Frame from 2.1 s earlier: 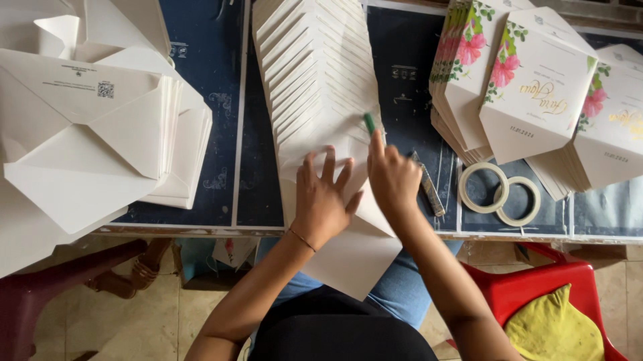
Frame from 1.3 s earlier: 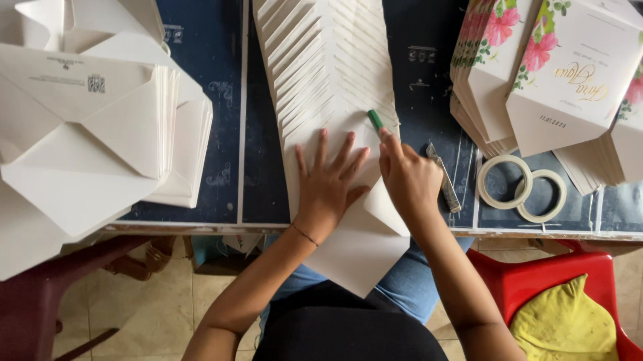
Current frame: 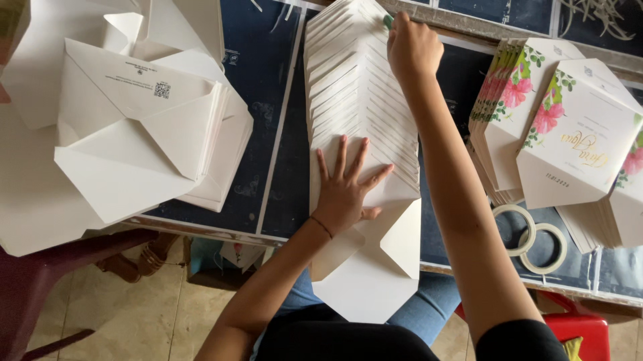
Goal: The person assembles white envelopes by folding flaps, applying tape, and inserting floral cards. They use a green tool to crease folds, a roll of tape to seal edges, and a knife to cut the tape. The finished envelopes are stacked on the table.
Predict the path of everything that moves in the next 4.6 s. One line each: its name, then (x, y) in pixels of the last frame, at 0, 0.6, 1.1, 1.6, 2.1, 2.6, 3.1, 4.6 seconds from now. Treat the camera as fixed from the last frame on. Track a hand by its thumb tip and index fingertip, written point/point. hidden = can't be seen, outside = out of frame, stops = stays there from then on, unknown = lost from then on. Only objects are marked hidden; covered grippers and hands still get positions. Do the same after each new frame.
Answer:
green pen-like creasing tool: (390, 23) (347, 4) (367, 65) (385, 83) (389, 74) (460, 116) stops
utility knife: (459, 230) (459, 230) (459, 230) (459, 230) (459, 230) (459, 230) (460, 216) (428, 121)
long fanned stack of white envelopes: (364, 158) (364, 160) (365, 162) (365, 167) (369, 171) (371, 171) (368, 175) (366, 166)
left hand: (381, 217)/(395, 170) (385, 209)/(387, 129) (387, 221)/(388, 146) (384, 227)/(387, 150) (387, 229)/(386, 153) (389, 233)/(386, 155) (383, 232)/(363, 177) (382, 224)/(367, 151)
right hand: (391, 23)/(397, 32) (354, 4)/(348, 11) (380, 79)/(372, 54) (393, 105)/(391, 94) (388, 76)/(386, 70) (443, 146)/(458, 124) (451, 224)/(457, 201) (415, 109)/(425, 130)

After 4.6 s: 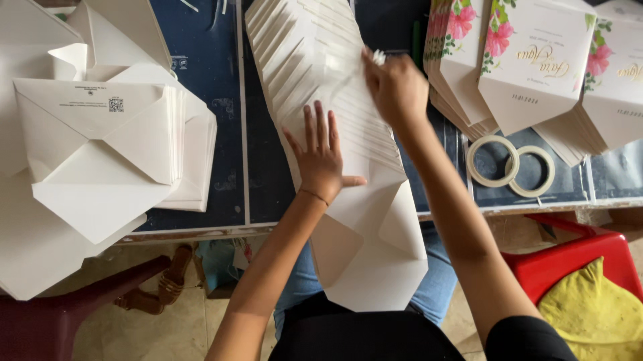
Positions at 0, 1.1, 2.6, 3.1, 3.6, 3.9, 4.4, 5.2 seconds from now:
utility knife: (374, 68) hidden (253, 23) (272, 34) (292, 46) (281, 32) (330, 119) (356, 38)
bunch of white tape backing strips: hidden hidden hidden hidden hidden (260, 31) (331, 119) (338, 29)
left hand: (369, 188)/(332, 119) (370, 189)/(330, 113) (369, 189)/(328, 111) (372, 188)/(337, 125) (358, 180)/(349, 163) (361, 182)/(348, 163) (372, 202)/(357, 208) (371, 220)/(355, 203)
right hand: (363, 63)/(380, 82) outside (249, 24)/(248, 18) outside (295, 54)/(285, 43) (286, 33)/(276, 26) (346, 121)/(343, 122) (355, 38)/(377, 69)

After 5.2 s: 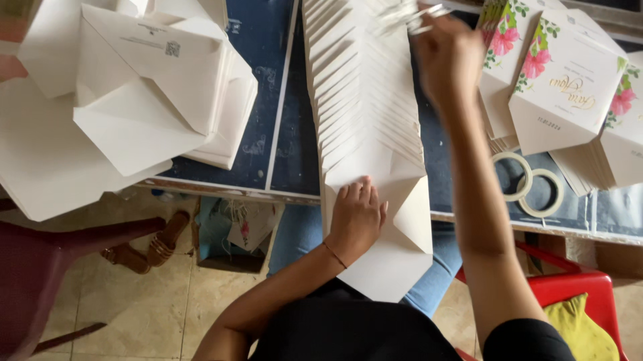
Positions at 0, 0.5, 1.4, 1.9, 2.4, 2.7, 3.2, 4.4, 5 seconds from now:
utility knife: (426, 24) (355, 179) (388, 80) (388, 205) (328, 219) (399, 145) (337, 110) (332, 104) (333, 105)
long fanned stack of white envelopes: (370, 130) (369, 135) (369, 137) (375, 158) (375, 158) (375, 158) (368, 151) (368, 139) (370, 140)
bunch of white tape backing strips: (404, 17) (343, 165) (370, 73) (382, 151) (224, 204) (208, 241) (230, 231) stops
left hand: (388, 210)/(375, 191) (395, 220)/(378, 206) (388, 213)/(375, 200) (375, 203)/(370, 204) (236, 246)/(234, 262) (205, 252)/(190, 263) (395, 238)/(403, 212) (401, 227)/(400, 205) (402, 225)/(401, 204)
right hand: (412, 31)/(427, 65) (356, 184)/(344, 172) (374, 87)/(373, 106) (376, 191)/(378, 218) (323, 229)/(313, 237) (387, 154)/(382, 129) (328, 120)/(320, 107) (338, 115)/(322, 105) (338, 114)/(323, 107)

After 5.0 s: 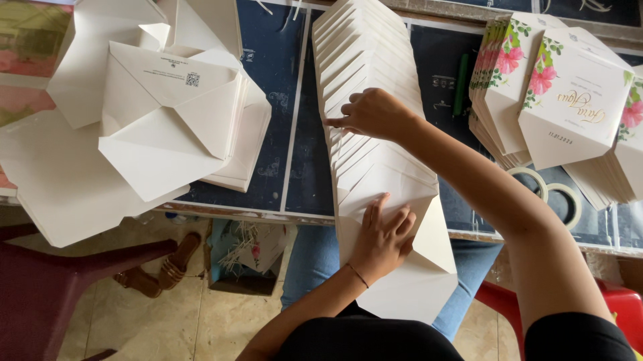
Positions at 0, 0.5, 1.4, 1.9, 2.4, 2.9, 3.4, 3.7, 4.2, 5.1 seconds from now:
utility knife: (342, 125) (288, 115) (292, 133) stops
long fanned stack of white envelopes: (380, 158) (380, 152) (384, 147) (393, 149) (478, 177) (483, 183) (469, 175) (469, 171) (468, 171) (477, 173)
left hand: (414, 242)/(412, 221) (429, 240)/(415, 203) (418, 238)/(416, 199) (411, 240)/(419, 201) (383, 235)/(425, 224) (389, 255)/(383, 186) (381, 248)/(366, 191) (368, 213)/(374, 170) (418, 206)/(415, 200) (423, 239)/(411, 210)
right hand: (347, 134)/(332, 128) (279, 142)/(275, 116) (407, 21)/(411, 7) (409, 97)/(426, 35) (530, 173)/(591, 160) (505, 197)/(508, 180) (407, 209)/(400, 187) (379, 211)/(374, 186) (475, 201)/(471, 186) (395, 196)/(393, 178)

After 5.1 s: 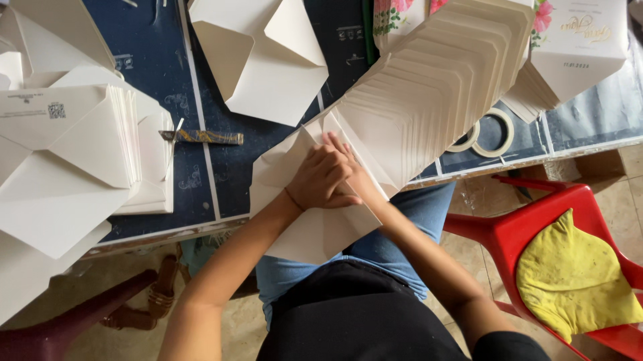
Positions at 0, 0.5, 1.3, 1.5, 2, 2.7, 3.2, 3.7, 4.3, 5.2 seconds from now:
left hand: (361, 208)/(345, 182) (366, 214)/(357, 179) (378, 201)/(369, 168) (371, 208)/(366, 173) (386, 180)/(380, 162) (386, 171)/(383, 159) (385, 183)/(383, 162) (395, 164)/(394, 151) (400, 159)/(396, 150) (406, 153)/(406, 145)
right hand: (329, 171)/(322, 154) (384, 141)/(372, 133) (375, 146)/(357, 129) (344, 164)/(336, 140) (417, 112)/(407, 112) (433, 119)/(426, 108) (363, 156)/(353, 132) (440, 106)/(425, 103) (446, 111)/(433, 101) (451, 91)/(442, 88)

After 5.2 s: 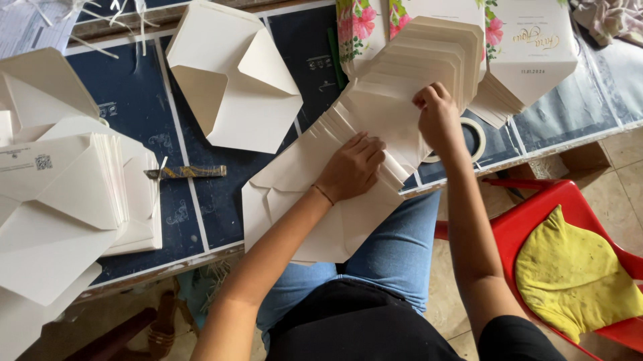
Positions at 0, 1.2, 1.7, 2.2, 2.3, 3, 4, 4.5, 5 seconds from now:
long fanned stack of white envelopes: (362, 143) (366, 144) (366, 143) (363, 144) (365, 141) (343, 169) stops
left hand: (383, 169)/(383, 162) (383, 169)/(386, 163) (379, 171)/(383, 165) (391, 166)/(395, 159) (388, 168)/(394, 161) (370, 186)/(367, 180) (371, 194)/(364, 184) (390, 177)/(390, 166) (393, 173)/(388, 167)
right hand: (419, 106)/(411, 104) (337, 101)/(332, 90) (330, 92)/(331, 104) (469, 76)/(490, 68) (469, 90)/(485, 75) (417, 137)/(404, 133) (362, 158)/(342, 146) (429, 121)/(416, 117) (408, 128)/(403, 108)

